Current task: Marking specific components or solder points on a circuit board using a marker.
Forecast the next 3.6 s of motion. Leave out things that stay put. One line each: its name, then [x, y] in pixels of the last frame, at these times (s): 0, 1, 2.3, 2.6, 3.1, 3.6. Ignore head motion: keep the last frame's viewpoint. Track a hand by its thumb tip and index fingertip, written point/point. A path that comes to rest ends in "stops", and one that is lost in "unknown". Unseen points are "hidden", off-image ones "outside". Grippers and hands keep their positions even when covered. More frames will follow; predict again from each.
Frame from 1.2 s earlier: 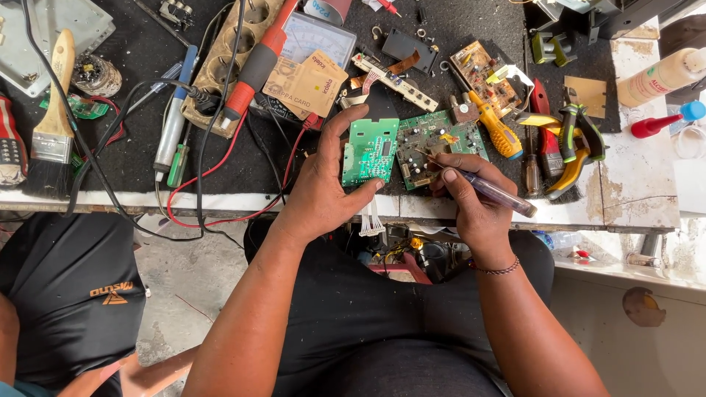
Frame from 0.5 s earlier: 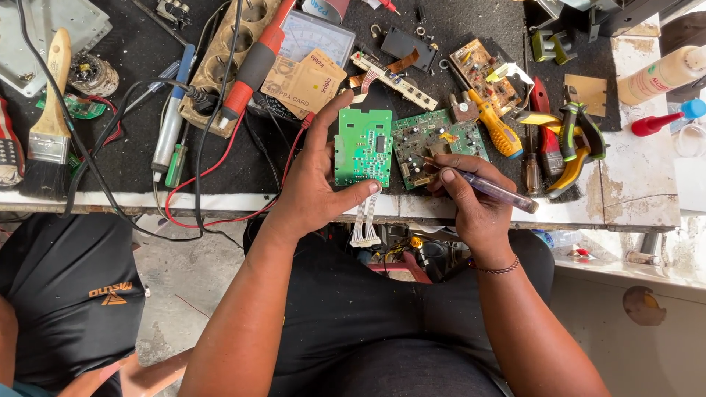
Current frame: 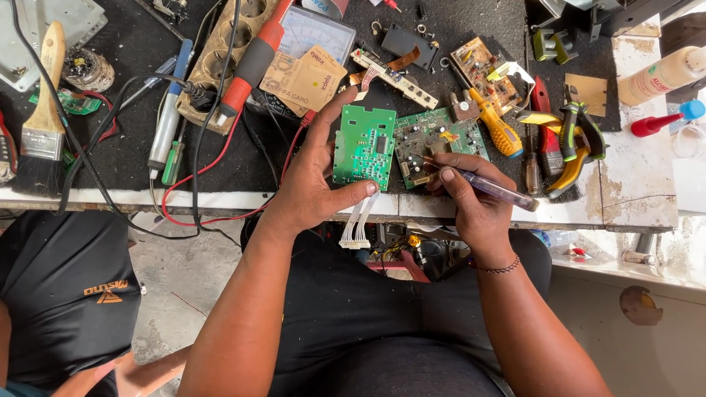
small green circuit board with white ribbon cable: [364, 148] [386, 171] [376, 165] [377, 162] [382, 158] [382, 158]
translucent purple pen-like tester screwdriver: [490, 189] [492, 168] [499, 173] [494, 175] [495, 176] [488, 187]
left hand: [375, 190]/[353, 96] [382, 204]/[405, 123] [381, 176]/[387, 117] [380, 170]/[382, 110] [386, 173]/[380, 110] [387, 173]/[379, 109]
right hand: [445, 168]/[440, 158] [436, 174]/[440, 169] [460, 166]/[460, 153] [456, 167]/[455, 152] [455, 166]/[455, 153] [444, 173]/[441, 156]

